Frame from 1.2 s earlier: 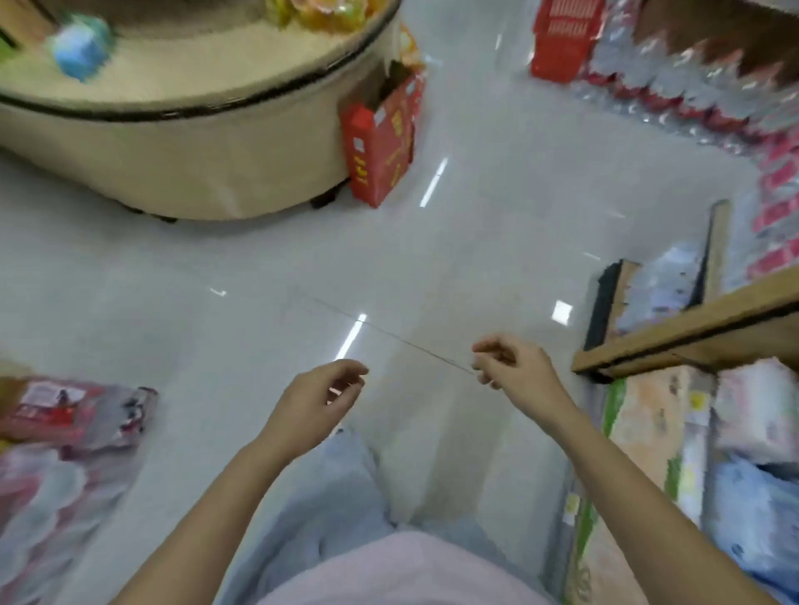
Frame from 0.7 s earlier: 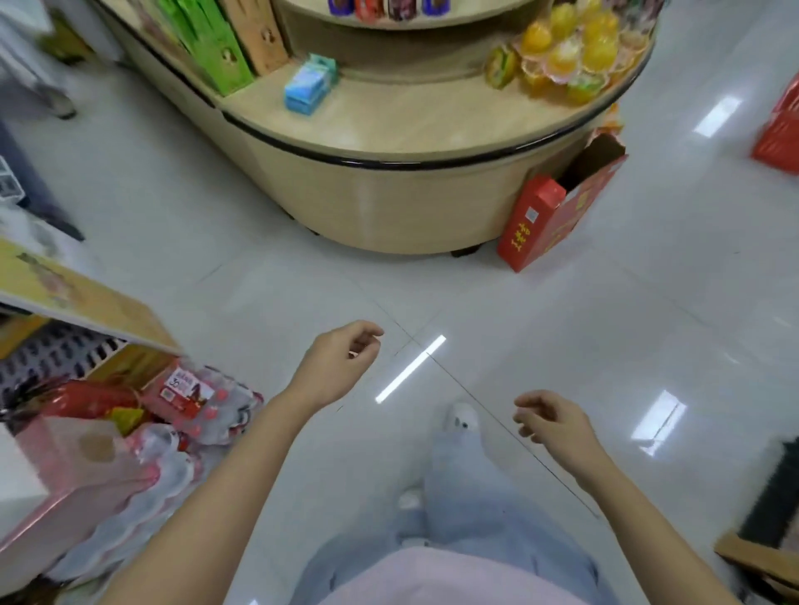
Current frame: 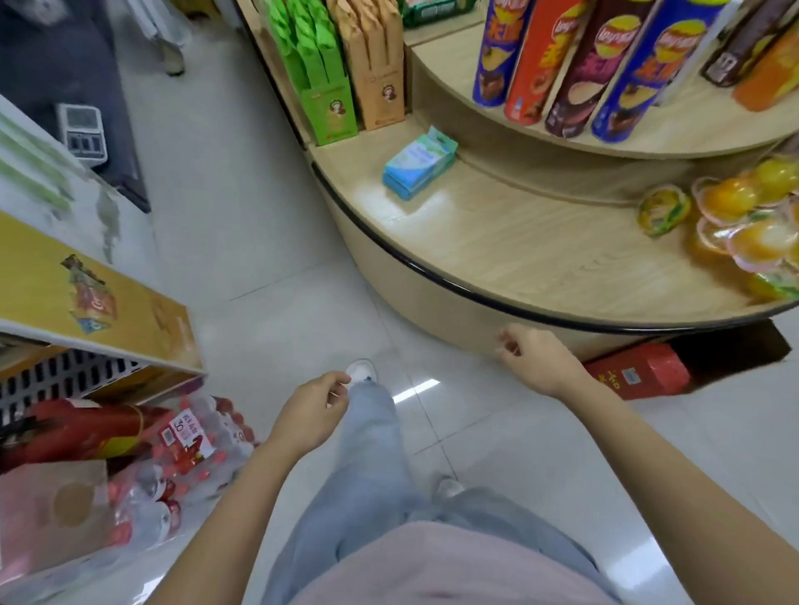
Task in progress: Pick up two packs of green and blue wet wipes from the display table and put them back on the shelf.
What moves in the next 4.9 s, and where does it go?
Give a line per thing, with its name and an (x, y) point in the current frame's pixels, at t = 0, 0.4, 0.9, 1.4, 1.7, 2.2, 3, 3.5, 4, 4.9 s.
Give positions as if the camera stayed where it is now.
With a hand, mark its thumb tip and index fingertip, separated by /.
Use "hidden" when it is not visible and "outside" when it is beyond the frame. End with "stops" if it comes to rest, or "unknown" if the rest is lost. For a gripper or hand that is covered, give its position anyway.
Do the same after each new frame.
green and blue wet wipes pack: (419, 160) (419, 160) (423, 162) (406, 161) (365, 161) (335, 166) (374, 135) (457, 159) (515, 454) hidden
green and blue wet wipes pack: hidden hidden hidden (427, 168) (419, 163) (418, 172) (425, 166) (475, 221) (405, 536) hidden
left hand: (342, 387)/(348, 374) (329, 218)/(337, 211) (412, 165)/(408, 151) (404, 165)/(389, 159) (364, 167)/(355, 160) (333, 170)/(324, 166) (373, 140)/(370, 131) (443, 154)/(457, 152) (489, 461)/(530, 470) unknown
right hand: (497, 342)/(495, 331) (458, 279)/(459, 280) (473, 221)/(472, 225) (450, 201)/(452, 206) (413, 174)/(434, 178) (394, 163)/(429, 191) (417, 172)/(431, 177) (451, 219)/(472, 228) (386, 527)/(400, 556) unknown

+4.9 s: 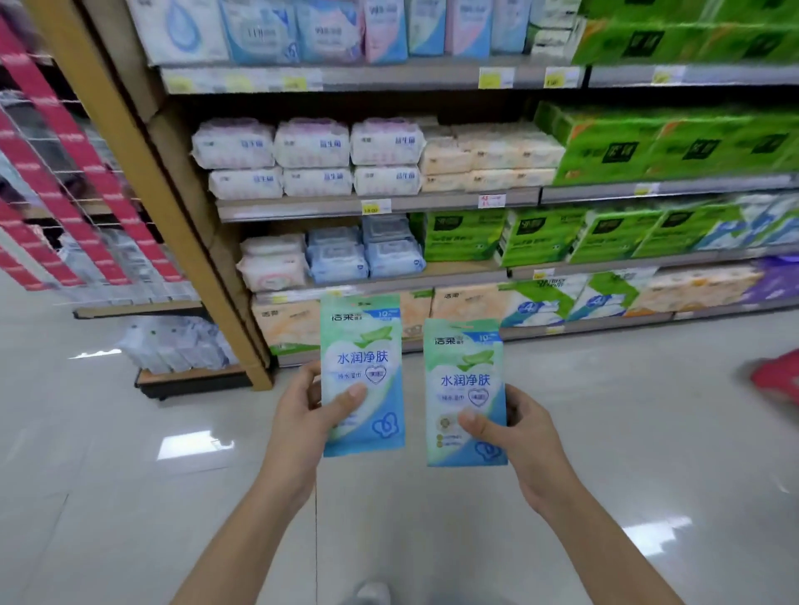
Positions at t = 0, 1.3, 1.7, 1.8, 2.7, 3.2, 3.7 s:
green and blue wet wipes pack: (362, 373) (395, 66) (406, 41) (407, 39) (429, 4) (435, 18) (431, 20)
green and blue wet wipes pack: (464, 392) outside (426, 4) (428, 6) hidden hidden hidden
left hand: (362, 392)/(350, 368) (402, 74)/(391, 65) (410, 44)/(399, 41) (411, 44)/(400, 39) (431, 14)/(421, 0) (425, 30)/outside (393, 32)/outside
right hand: (454, 423)/(464, 397) (447, 22)/(454, 13) (425, 27)/(433, 14) (425, 28)/(434, 19) outside (441, 31)/(448, 18) (436, 33)/(444, 14)

